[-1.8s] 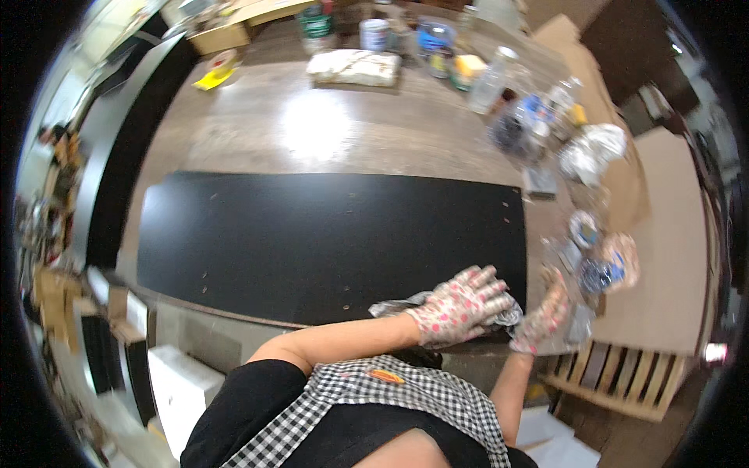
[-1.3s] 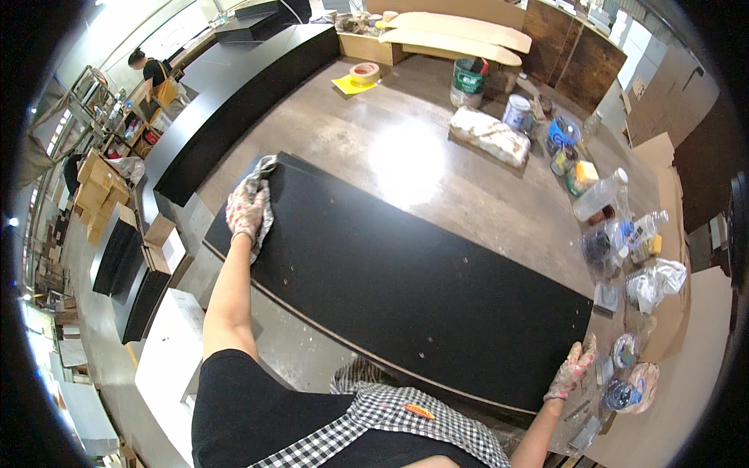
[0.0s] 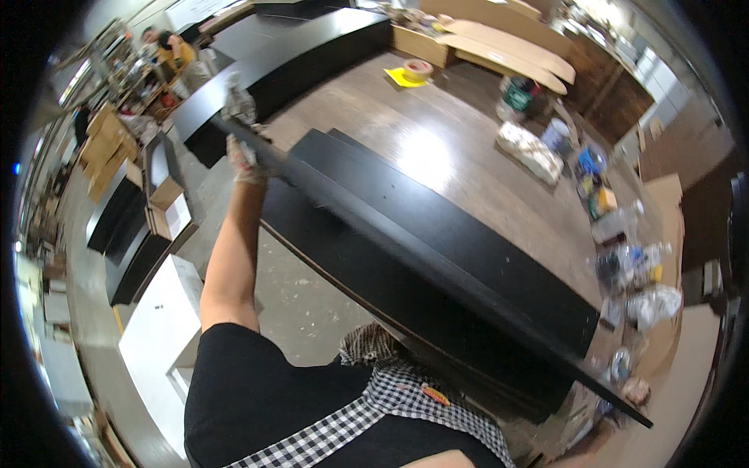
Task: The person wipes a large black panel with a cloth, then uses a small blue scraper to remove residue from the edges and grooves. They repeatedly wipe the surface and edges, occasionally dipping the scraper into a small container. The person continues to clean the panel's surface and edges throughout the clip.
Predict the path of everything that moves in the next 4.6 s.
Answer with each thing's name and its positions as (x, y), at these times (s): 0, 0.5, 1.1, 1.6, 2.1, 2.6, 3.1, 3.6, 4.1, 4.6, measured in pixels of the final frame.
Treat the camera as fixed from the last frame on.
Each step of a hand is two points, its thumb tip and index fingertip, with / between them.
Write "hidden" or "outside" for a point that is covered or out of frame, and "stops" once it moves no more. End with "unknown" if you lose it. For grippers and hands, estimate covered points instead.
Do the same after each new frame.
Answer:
large black panel: (404, 248) (421, 284) (409, 283) (403, 275) (396, 278) (410, 286) (499, 331) (528, 348) (526, 340) (479, 318)
stained grey cloth: (239, 105) (214, 216) (332, 132) (267, 119) (231, 166) (379, 178) (562, 290) (595, 357) (404, 249) (247, 165)
left hand: (235, 130)/(248, 123) (182, 191)/(190, 183) (311, 151)/(308, 122) (267, 122)/(271, 117) (239, 181)/(243, 179) (394, 211)/(402, 187) (539, 318)/(557, 297) (558, 385)/(583, 371) (365, 255)/(371, 231) (237, 156)/(248, 150)
right hand: (639, 383)/(643, 373) (598, 437)/(593, 429) (581, 384)/(593, 383) (584, 392)/(593, 388) (588, 391)/(597, 391) (582, 389)/(593, 387) (581, 398)/(592, 388) (595, 432)/(598, 419) (578, 407)/(584, 395) (577, 406)/(583, 401)

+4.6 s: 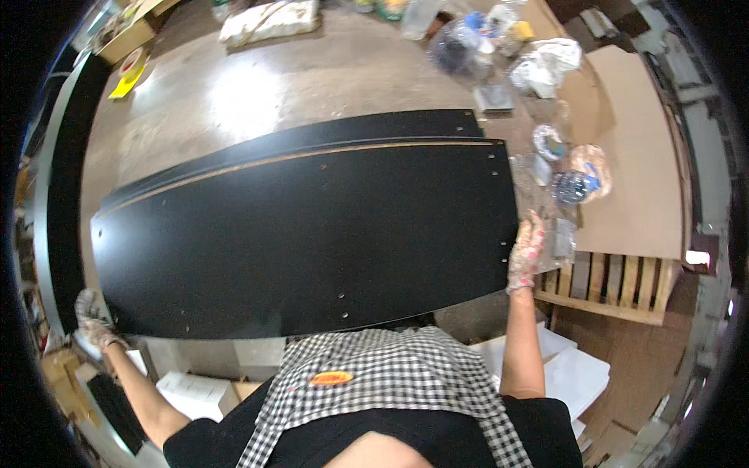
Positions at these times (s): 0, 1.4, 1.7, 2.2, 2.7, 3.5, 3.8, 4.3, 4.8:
large black panel: (316, 243) (464, 172) stops
stained grey cloth: (90, 311) (403, 177) stops
small blue scraper: (554, 147) (552, 144) (569, 137) (545, 107) (561, 150) (562, 161) (558, 162) (556, 166) (555, 168)
clear bottle top with blue handle: (573, 186) (571, 171) (564, 165) (541, 200) (538, 209) stops
small paint brush: hidden hidden hidden (592, 181) (566, 182) (571, 197) stops
left hand: (84, 308)/(84, 292) (542, 149)/(550, 138) (557, 141)/(563, 124) (534, 98)/(530, 92) (551, 142)/(552, 132) (558, 169)/(556, 152) (555, 171)/(555, 153) (550, 175)/(553, 155) (551, 178)/(552, 159)
right hand: (525, 221)/(530, 210) (572, 186)/(590, 167) (567, 172)/(580, 159) (545, 210)/(560, 184) (567, 185)/(564, 173) (574, 202)/(572, 193) (578, 205)/(576, 196) (579, 202)/(578, 194) (572, 204)/(573, 200)

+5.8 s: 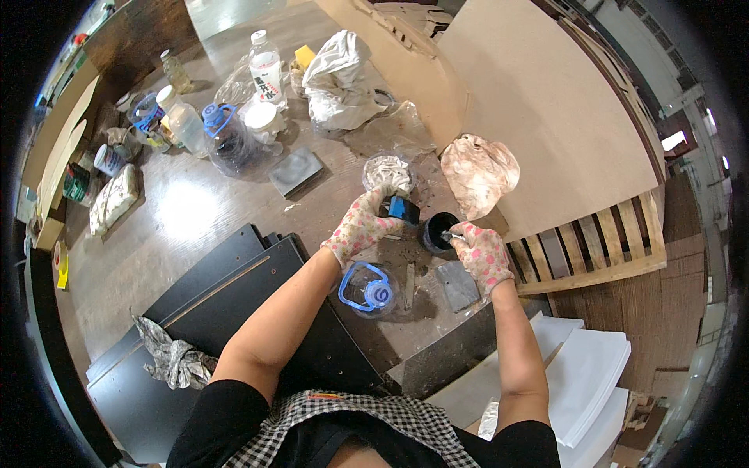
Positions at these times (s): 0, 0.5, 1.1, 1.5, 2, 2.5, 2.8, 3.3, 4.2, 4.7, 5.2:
small blue scraper: (403, 209) (403, 208) (410, 214) (410, 217) (408, 216) (412, 220) (406, 218) (408, 215) (366, 198) (259, 248) (249, 315)
clear bottle top with blue handle: (374, 290) (374, 290) (374, 290) (374, 290) (374, 290) (374, 290) (374, 290) (374, 290) (374, 290) (471, 247) (447, 228)
small paint brush: (451, 236) (469, 245) (464, 246) (459, 244) (457, 242) (453, 241) (452, 242) (444, 238) (455, 241) hidden hidden
left hand: (402, 225)/(404, 194) (400, 224)/(404, 192) (403, 231)/(408, 200) (403, 234)/(408, 202) (401, 234)/(402, 203) (402, 237)/(401, 208) (400, 236)/(401, 204) (402, 233)/(400, 203) (357, 222)/(351, 182) (257, 276)/(247, 231) (262, 344)/(242, 301)
right hand: (456, 239)/(454, 229) (476, 255)/(478, 250) (474, 257)/(471, 247) (469, 251)/(461, 244) (464, 253)/(456, 244) (466, 254)/(461, 243) (458, 256)/(451, 246) (454, 255)/(449, 244) (464, 256)/(481, 235) (500, 257)/(516, 234) (470, 220)/(481, 192)

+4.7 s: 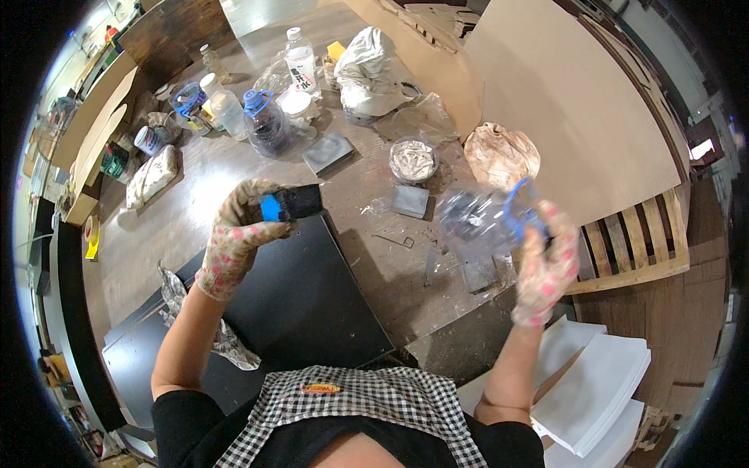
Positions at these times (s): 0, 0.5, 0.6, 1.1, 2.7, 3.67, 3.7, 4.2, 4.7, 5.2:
stained grey cloth: (217, 331) (217, 331) (217, 331) (217, 331) (126, 440) (112, 416) (114, 420) (156, 437) (155, 436) (123, 447)
small blue scraper: (290, 204) (274, 267) (290, 266) (302, 280) (220, 310) (128, 357) (124, 356) (109, 341) (141, 419) (109, 352)
clear bottle top with blue handle: (486, 220) (466, 208) (457, 214) stops
left hand: (286, 228)/(280, 190) (282, 294)/(269, 255) (300, 295)/(284, 254) (286, 324)/(269, 283) (133, 429)/(120, 429) (118, 404)/(112, 402) (117, 411)/(113, 411) (161, 439)/(163, 438) (163, 440)/(164, 438) (135, 444)/(131, 441)
right hand: (511, 226)/(524, 203) (486, 197)/(496, 170) (442, 223)/(450, 190) (327, 275)/(314, 267) (215, 316)/(221, 300) (136, 368)/(127, 353) (132, 366)/(122, 352) (112, 345)/(106, 335) (147, 419)/(140, 413) (114, 358)/(108, 351)

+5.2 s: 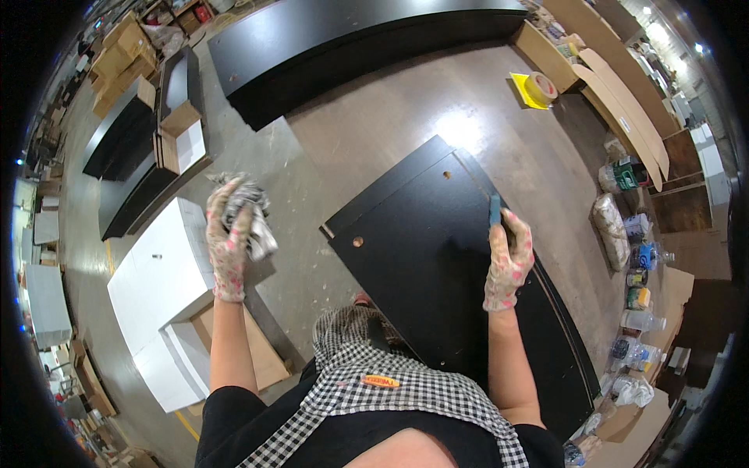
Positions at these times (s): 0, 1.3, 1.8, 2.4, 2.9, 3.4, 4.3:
stained grey cloth: (248, 214) (362, 201) (301, 184) (386, 124) (417, 274) (420, 276) (432, 287)
small blue scraper: (495, 212) (498, 224) (501, 226) (519, 232) (457, 148) (484, 180) (530, 265)
left hand: (255, 212)/(246, 186) (311, 190)/(308, 147) (302, 183)/(293, 173) (389, 115)/(387, 111) (425, 265)/(418, 258) (422, 269)/(416, 261) (437, 276)/(429, 268)
right hand: (489, 226)/(497, 213) (497, 238)/(502, 226) (504, 239)/(507, 227) (512, 245)/(527, 233) (456, 162)/(462, 148) (483, 197)/(494, 180) (525, 283)/(536, 274)

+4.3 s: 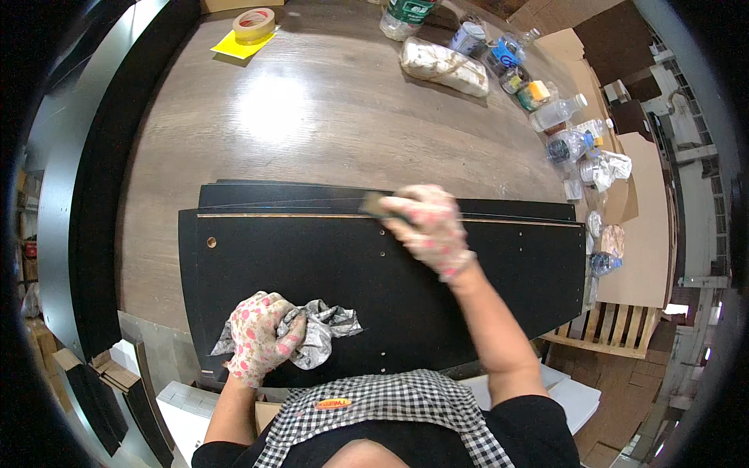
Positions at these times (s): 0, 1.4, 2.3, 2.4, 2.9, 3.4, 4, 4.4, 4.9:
stained grey cloth: (310, 331) (467, 316) (431, 343) (399, 348) (315, 344) (353, 333) (356, 331) (361, 329) (399, 256)
small blue scraper: (378, 206) (563, 220) (401, 214) (346, 212) (190, 216) (462, 206) (454, 205) (401, 201) (565, 239)
left hand: (303, 320)/(293, 319) (465, 302)/(456, 304) (430, 338)/(420, 331) (395, 342)/(387, 336) (305, 339)/(298, 335) (345, 324)/(338, 320) (355, 321)/(345, 316) (354, 317)/(348, 313) (401, 286)/(408, 253)
right hand: (391, 225)/(393, 208) (562, 232)/(566, 223) (400, 230)/(408, 212) (346, 227)/(354, 209) (206, 228)/(203, 210) (469, 217)/(475, 206) (462, 218)/(468, 209) (414, 213)/(420, 200) (561, 247)/(567, 241)

